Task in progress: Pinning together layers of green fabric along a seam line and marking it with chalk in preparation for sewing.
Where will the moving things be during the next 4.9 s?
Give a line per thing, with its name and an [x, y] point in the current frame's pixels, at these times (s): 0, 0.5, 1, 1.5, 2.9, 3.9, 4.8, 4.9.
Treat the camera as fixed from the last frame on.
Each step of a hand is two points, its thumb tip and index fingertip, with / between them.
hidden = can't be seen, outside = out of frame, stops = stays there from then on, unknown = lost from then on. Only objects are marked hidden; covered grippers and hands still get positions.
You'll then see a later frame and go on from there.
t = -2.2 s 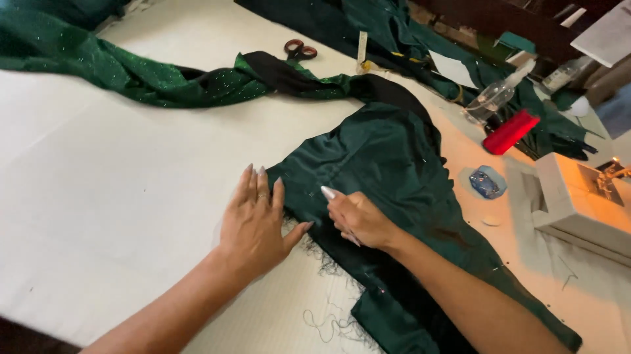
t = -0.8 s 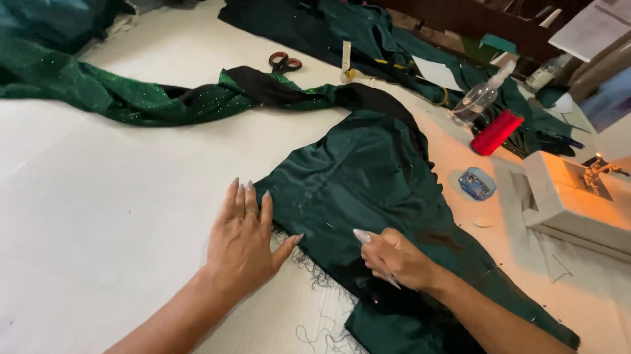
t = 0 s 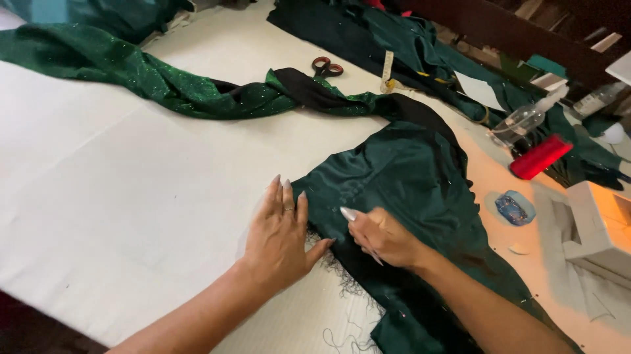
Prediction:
left hand: [336, 241]/[306, 197] [334, 242]/[303, 198] [332, 244]/[301, 192] [331, 244]/[298, 192] [343, 246]/[316, 201] outside/[431, 336] outside outside
right hand: [352, 212]/[375, 250] [311, 184]/[330, 221] [282, 150]/[303, 181] [290, 162]/[309, 201] [409, 232]/[425, 272] [429, 262]/[447, 309] outside outside

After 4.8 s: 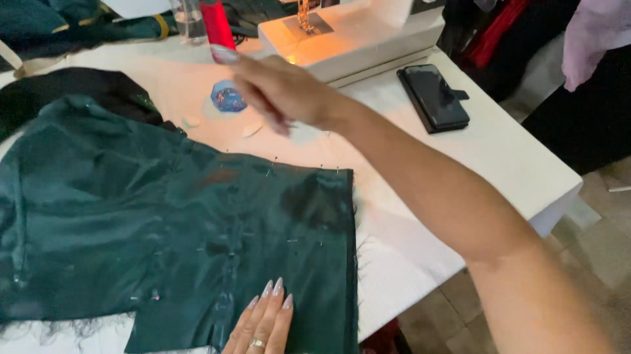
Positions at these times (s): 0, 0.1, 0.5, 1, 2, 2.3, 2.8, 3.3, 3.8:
dark green satin bodice piece: [177, 226] [177, 226] [177, 226] [183, 222] [198, 225] [202, 221] [204, 218] [153, 240] [153, 240]
left hand: [288, 323]/[289, 299] [291, 316]/[292, 301] [310, 334]/[307, 302] [323, 340]/[323, 313] [344, 327]/[280, 269] [294, 298]/[282, 296] [305, 311]/[293, 297] [295, 300]/[287, 302] [301, 292]/[293, 292]
right hand: [219, 62]/[274, 118] [298, 79]/[333, 113] [344, 166]/[360, 176] [340, 179]/[356, 178] [340, 177]/[356, 180] [346, 174]/[358, 180] [351, 172]/[357, 177] [212, 233]/[228, 243] [105, 267]/[171, 278]

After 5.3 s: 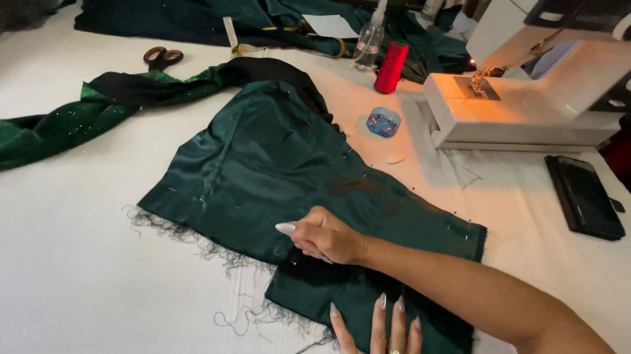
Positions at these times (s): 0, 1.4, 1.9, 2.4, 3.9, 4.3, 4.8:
left hand: [420, 326]/[417, 317] [406, 338]/[397, 325] [413, 340]/[398, 326] [419, 330]/[418, 314] [416, 335]/[423, 316] [414, 340]/[424, 314] [419, 334]/[423, 317]
right hand: [283, 227]/[324, 255] [286, 223]/[321, 253] [219, 204]/[265, 232] [303, 229]/[340, 263] [432, 257]/[461, 296] [479, 268]/[504, 306] [443, 267]/[476, 312]

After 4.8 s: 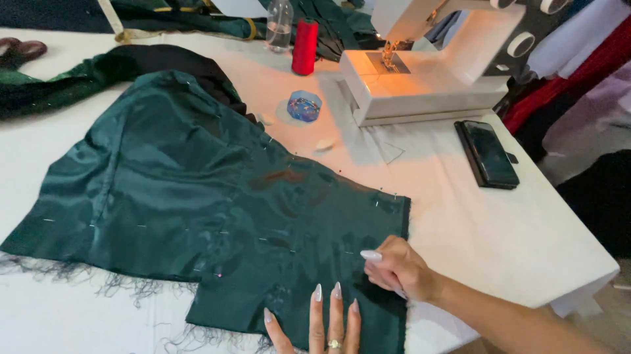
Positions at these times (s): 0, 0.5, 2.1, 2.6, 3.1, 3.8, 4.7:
right hand: [365, 250]/[399, 287] [333, 230]/[367, 271] [124, 185]/[184, 229] [56, 216]/[114, 247] [130, 195]/[180, 234] [238, 236]/[284, 272] [357, 254]/[388, 292]

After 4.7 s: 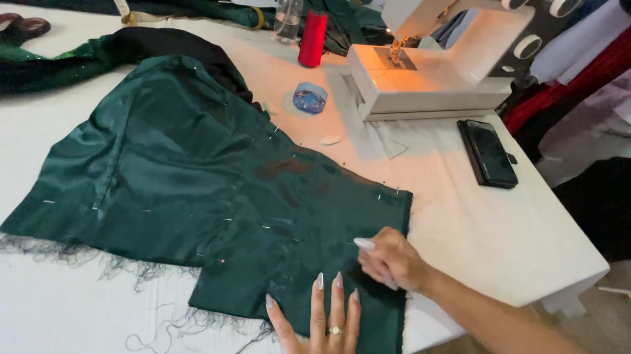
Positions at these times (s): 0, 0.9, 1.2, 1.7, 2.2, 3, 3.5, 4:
left hand: [355, 301]/[351, 295] [356, 315]/[359, 290] [377, 322]/[382, 297] [413, 277]/[400, 254] [429, 289]/[409, 220] [388, 205]/[384, 178] [389, 205]/[383, 180] [372, 247]/[333, 186]
right hand: [360, 243]/[389, 281] [423, 174]/[434, 189] [415, 191]/[431, 205] [417, 178]/[419, 193] [406, 187]/[408, 195] [402, 192]/[402, 191] [420, 159]/[419, 167] [352, 153]/[359, 168]

